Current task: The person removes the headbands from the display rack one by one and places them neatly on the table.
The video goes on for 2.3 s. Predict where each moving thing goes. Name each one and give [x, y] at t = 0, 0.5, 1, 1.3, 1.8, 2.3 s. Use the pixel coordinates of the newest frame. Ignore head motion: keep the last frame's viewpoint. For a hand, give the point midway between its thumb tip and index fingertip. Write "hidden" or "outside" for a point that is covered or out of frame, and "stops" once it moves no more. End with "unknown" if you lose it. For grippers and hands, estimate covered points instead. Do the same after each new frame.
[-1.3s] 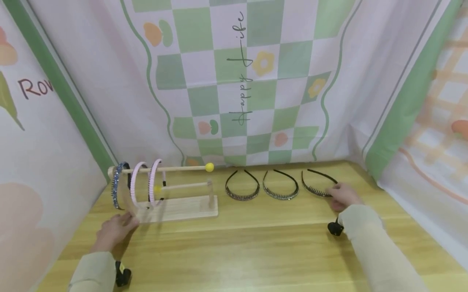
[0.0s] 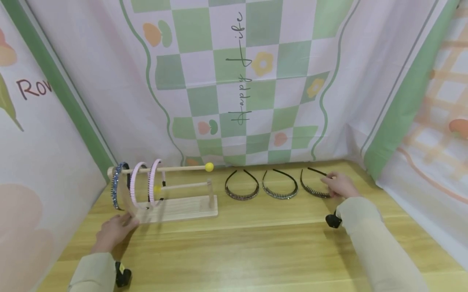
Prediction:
right hand: [333, 178] [325, 155] [306, 130] [292, 117] [267, 103] [232, 105]

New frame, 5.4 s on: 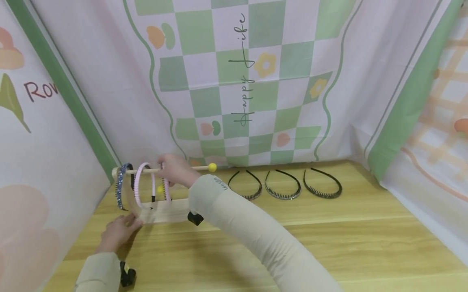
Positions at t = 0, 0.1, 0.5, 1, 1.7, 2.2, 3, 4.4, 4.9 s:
pink headband with black teeth: [166, 182] [167, 179] [176, 169] [184, 166] [190, 160] [206, 154] [236, 157] [267, 217] [263, 240]
right hand: [167, 168] [169, 165] [177, 156] [184, 153] [190, 145] [207, 137] [238, 140] [271, 203] [279, 223]

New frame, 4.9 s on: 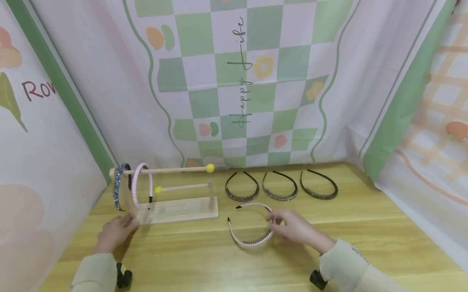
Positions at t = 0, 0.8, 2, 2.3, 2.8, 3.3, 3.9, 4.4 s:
pink headband with black teeth: [260, 240] [252, 248] stops
right hand: [276, 223] [275, 244] [273, 218] [267, 195] [249, 166] [228, 151] [195, 145] [167, 151]

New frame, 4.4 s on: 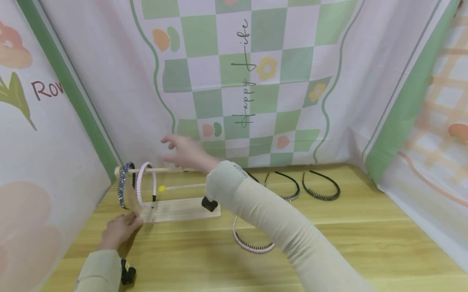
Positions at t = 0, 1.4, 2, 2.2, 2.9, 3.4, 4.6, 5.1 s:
pink headband with black teeth: [139, 182] [143, 182] [156, 179] [161, 176] [178, 164] [200, 155] [249, 149] [273, 156]
right hand: [171, 150] [147, 175] [157, 169] [164, 164] [182, 151] [205, 145] [255, 137] [278, 145]

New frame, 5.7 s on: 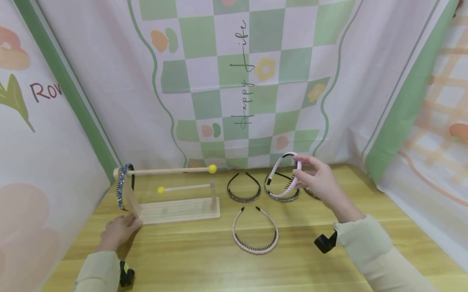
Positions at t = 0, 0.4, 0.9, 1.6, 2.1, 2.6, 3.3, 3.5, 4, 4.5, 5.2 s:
pink headband with black teeth: [296, 176] [303, 191] [311, 207] [307, 229] [304, 241] [304, 245] [308, 245] stops
right hand: [302, 165] [309, 181] [317, 196] [324, 225] [318, 241] [317, 243] [302, 213] [294, 198] [262, 176] [227, 161] [179, 156]

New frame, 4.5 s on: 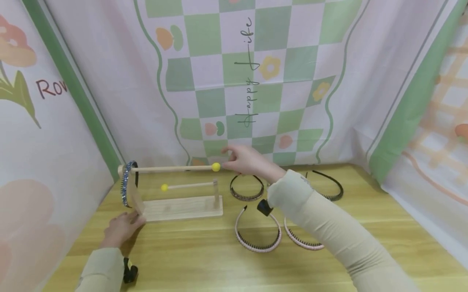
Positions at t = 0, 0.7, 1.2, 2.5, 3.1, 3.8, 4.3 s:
blue rhinestone headband: [124, 182] [124, 182] [124, 182] [125, 183] [134, 182] [150, 161] [158, 152]
right hand: [231, 160] [183, 154] [155, 165] [130, 179] [138, 178] [157, 161] [166, 154]

